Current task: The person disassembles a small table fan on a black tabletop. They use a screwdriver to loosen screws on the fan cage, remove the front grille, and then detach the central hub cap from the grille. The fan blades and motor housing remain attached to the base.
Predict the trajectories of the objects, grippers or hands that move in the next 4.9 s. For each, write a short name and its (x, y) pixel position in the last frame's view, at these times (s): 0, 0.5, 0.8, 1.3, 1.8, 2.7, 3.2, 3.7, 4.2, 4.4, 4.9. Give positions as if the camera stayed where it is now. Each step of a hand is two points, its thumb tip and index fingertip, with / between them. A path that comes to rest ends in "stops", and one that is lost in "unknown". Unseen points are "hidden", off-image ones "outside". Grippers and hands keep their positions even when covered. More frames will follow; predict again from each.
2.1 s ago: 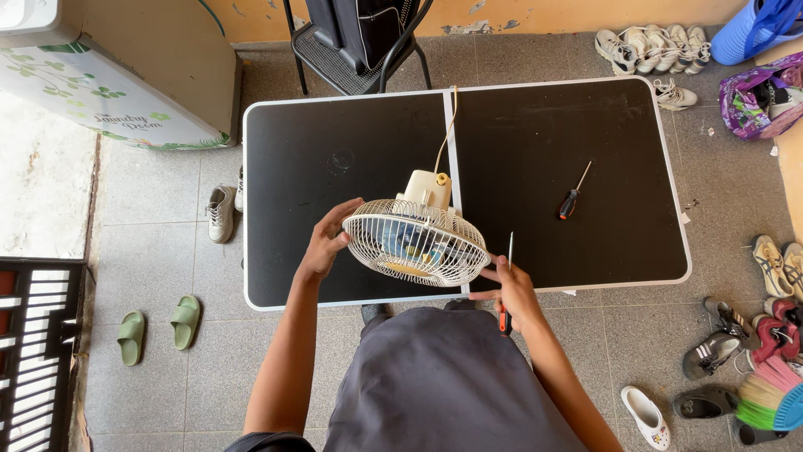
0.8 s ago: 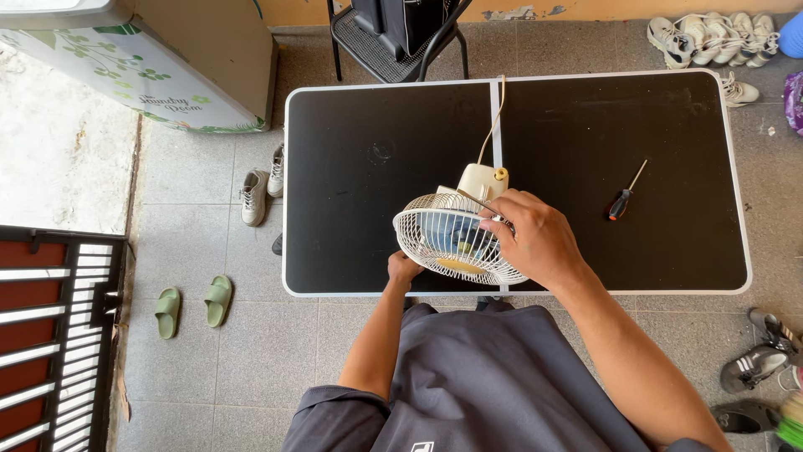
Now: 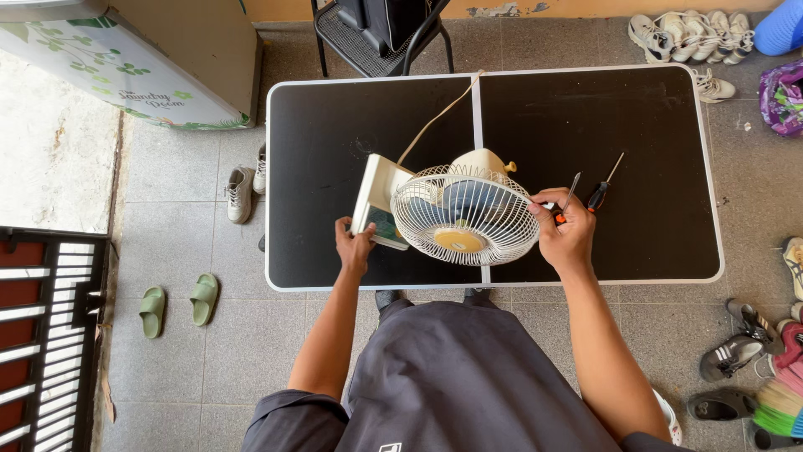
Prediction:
white table fan with blue blades: (442, 201) (426, 198) (428, 202) (429, 206) (430, 202) (422, 190) stops
white wire front grille with yellow hub cap: (462, 229) (449, 225) (452, 228) (453, 231) (455, 230) (452, 216) (448, 212) stops
screwdriver with orange and black handle: (561, 208) (537, 210) (538, 217) (535, 220) (533, 218) (517, 173) (473, 160) (462, 164) (458, 165) (459, 165) (469, 148)
left hand: (372, 225)/(355, 221) (349, 228)/(325, 226) (353, 229)/(328, 226) (360, 234)/(328, 225) (443, 231)/(422, 182) (436, 228)/(418, 186) (436, 226)/(419, 183) stops
right hand: (531, 202)/(533, 201) (513, 205)/(513, 201) (514, 212)/(513, 207) (512, 217)/(511, 212) (511, 214)/(510, 209) (516, 174)/(520, 168) (469, 162)/(455, 165) (462, 166)/(454, 169) (459, 165)/(450, 171) (460, 166)/(450, 172) (453, 164)/(446, 167)

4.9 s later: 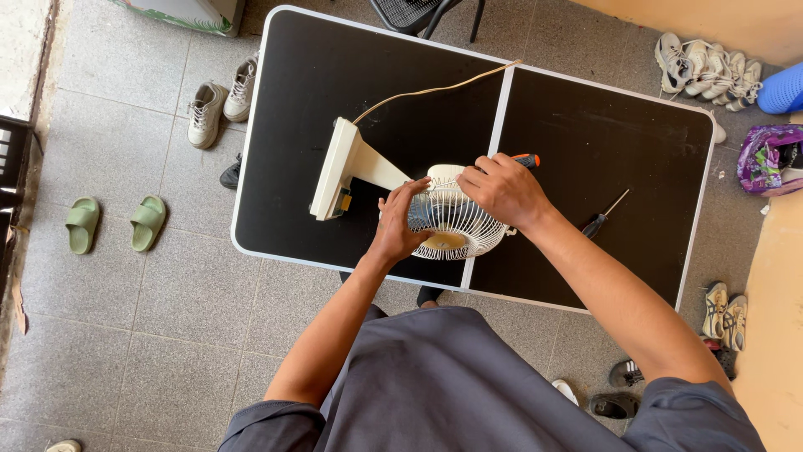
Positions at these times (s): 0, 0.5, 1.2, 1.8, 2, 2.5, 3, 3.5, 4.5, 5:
screwdriver with orange and black handle: (499, 168) (493, 174) (488, 180) (496, 174) (488, 179) (499, 182) (492, 186) stops
left hand: (434, 237)/(430, 185) (433, 238)/(431, 183) (433, 238)/(431, 185) (432, 238)/(430, 184) (433, 238)/(431, 185) (433, 239)/(430, 184) (433, 240)/(430, 185) (433, 242)/(430, 187) (434, 198)/(431, 181) (437, 180)/(430, 182)
right hand: (476, 181)/(467, 181) (480, 180)/(469, 187) (481, 185)/(471, 187) (475, 182)/(471, 187) (482, 185)/(467, 185) (479, 183)/(470, 186) (485, 187)/(478, 193) stops

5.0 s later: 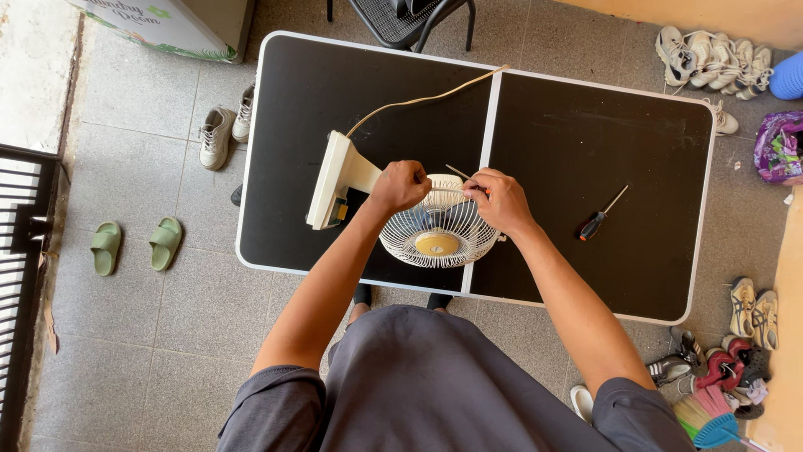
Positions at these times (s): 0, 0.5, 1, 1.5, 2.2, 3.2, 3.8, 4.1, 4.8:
screwdriver with orange and black handle: (474, 183) (481, 178) (482, 179) (482, 178) (525, 174) (530, 227) stops
left hand: (426, 181)/(421, 183) (410, 158)/(413, 171) (416, 177)/(414, 177) (434, 239)/(421, 169) (425, 239)/(422, 177) (427, 240)/(426, 178) (424, 243)/(419, 179) (365, 182)/(350, 150) (330, 220)/(320, 196)
right hand: (466, 192)/(465, 191) (470, 188)/(470, 188) (471, 188)/(471, 187) (470, 188)/(471, 188) (511, 183)/(512, 162) (534, 228)/(539, 211) (499, 232)/(498, 226) (497, 229)/(496, 223) (510, 225)/(507, 221)

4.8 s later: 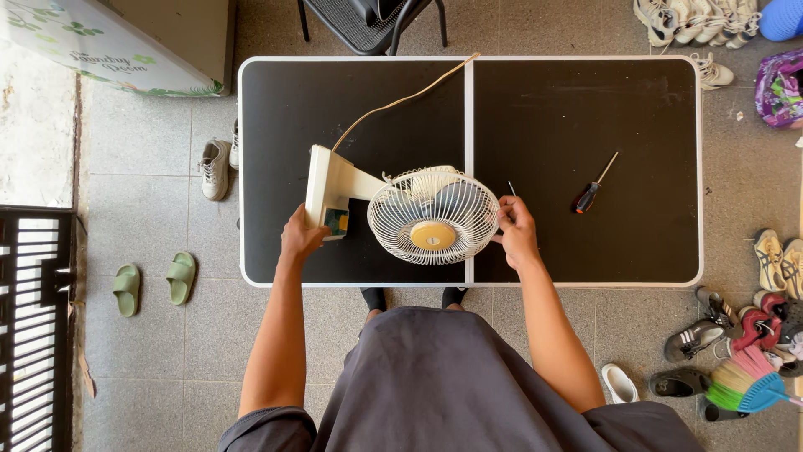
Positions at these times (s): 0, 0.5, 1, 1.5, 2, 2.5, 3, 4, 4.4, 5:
white table fan with blue blades: (406, 198) (438, 197) (423, 195) (370, 203) (346, 233) (364, 221) (383, 199) (390, 203) stops
white wire front grille with yellow hub cap: (433, 226) (458, 219) (427, 218) (376, 229) (369, 243) (381, 231) (393, 216) (400, 225) (390, 262) (374, 317)
left hand: (326, 230)/(315, 209) (368, 242)/(363, 218) (387, 232)/(366, 218) (378, 230)/(380, 221) (299, 215)/(326, 207) (343, 232)/(323, 204) (352, 235)/(326, 209) (325, 239)/(340, 219) (293, 265)/(335, 236) (249, 339)/(252, 235)
right hand: (499, 211)/(496, 207) (527, 187)/(527, 181) (455, 180)/(454, 175) (358, 207)/(352, 200) (356, 204)/(356, 198) (357, 200)/(358, 191) (447, 157)/(437, 155) (484, 223)/(448, 221) (475, 245)/(446, 235) (512, 314)/(460, 220)

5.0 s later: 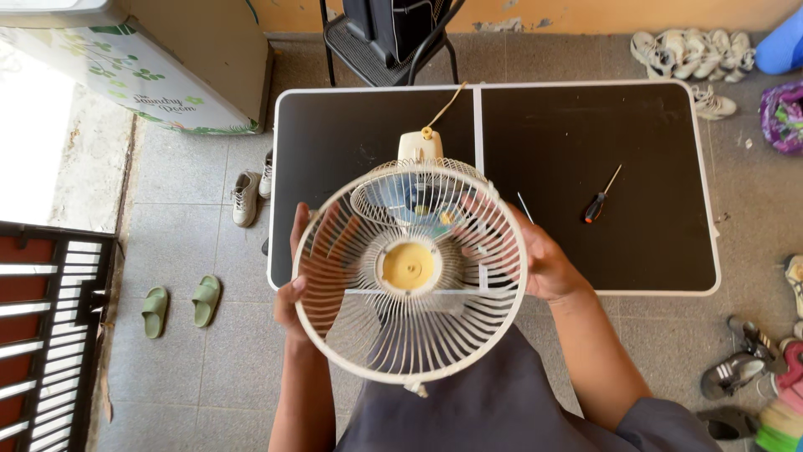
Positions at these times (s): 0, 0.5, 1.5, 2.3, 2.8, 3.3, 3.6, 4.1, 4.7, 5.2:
white table fan with blue blades: (418, 186) (418, 186) (418, 186) (420, 188) (437, 140) (443, 119) (438, 114) stops
white wire front grille with yellow hub cap: (409, 271) (421, 142) (504, 115) (549, 194) (550, 210) (529, 216) (490, 201) (428, 224) (429, 256) (430, 250)
left hand: (303, 280)/(304, 207) (338, 174)/(332, 102) (347, 233)/(341, 227) (431, 242)/(402, 212) (432, 202)/(408, 174) (432, 188)/(408, 165) (395, 194)/(398, 189) (371, 230)/(347, 195) (390, 273)/(377, 240) (394, 262)/(377, 233)
right hand: (533, 257)/(483, 193) (530, 112)/(511, 75) (607, 130)/(570, 101) (629, 201)/(598, 181) (631, 209)/(601, 191) (610, 211)/(585, 198) (569, 197)/(547, 181) (494, 213)/(495, 195) (470, 265)/(482, 233) (471, 258)/(482, 233)

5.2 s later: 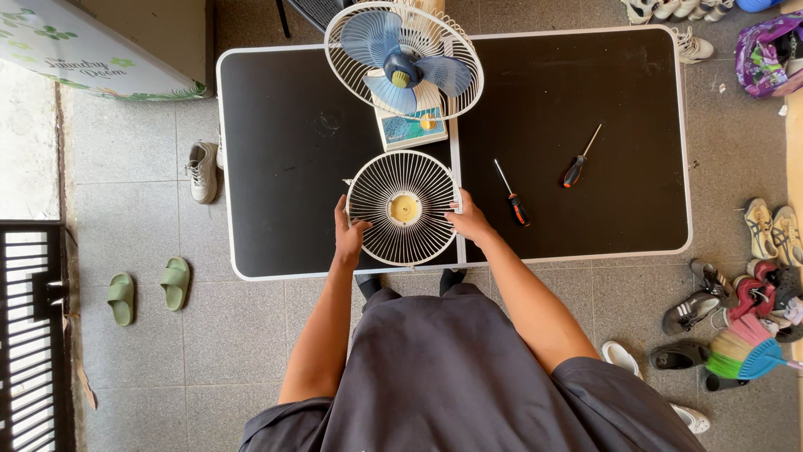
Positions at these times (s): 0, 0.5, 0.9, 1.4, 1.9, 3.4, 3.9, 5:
screwdriver with orange and black handle: (512, 193) (512, 193) (527, 172) (503, 191) stops
screwdriver with black, orange-tipped handle: (581, 157) (581, 157) (581, 157) (551, 160) (558, 158) (414, 205) (439, 194) (448, 200)
left hand: (366, 225)/(345, 195) (364, 213)/(341, 186) (466, 183)/(476, 163) (571, 170)/(559, 153) (586, 167)/(570, 166) (385, 209)/(388, 207) (399, 254)/(394, 222) (413, 280)/(399, 223)
right hand: (446, 214)/(456, 187) (450, 208)/(465, 182) (527, 190)/(530, 191) (575, 169)/(585, 162) (565, 166)/(569, 165) (408, 213)/(411, 205) (413, 193)/(429, 193) (419, 199)/(438, 200)

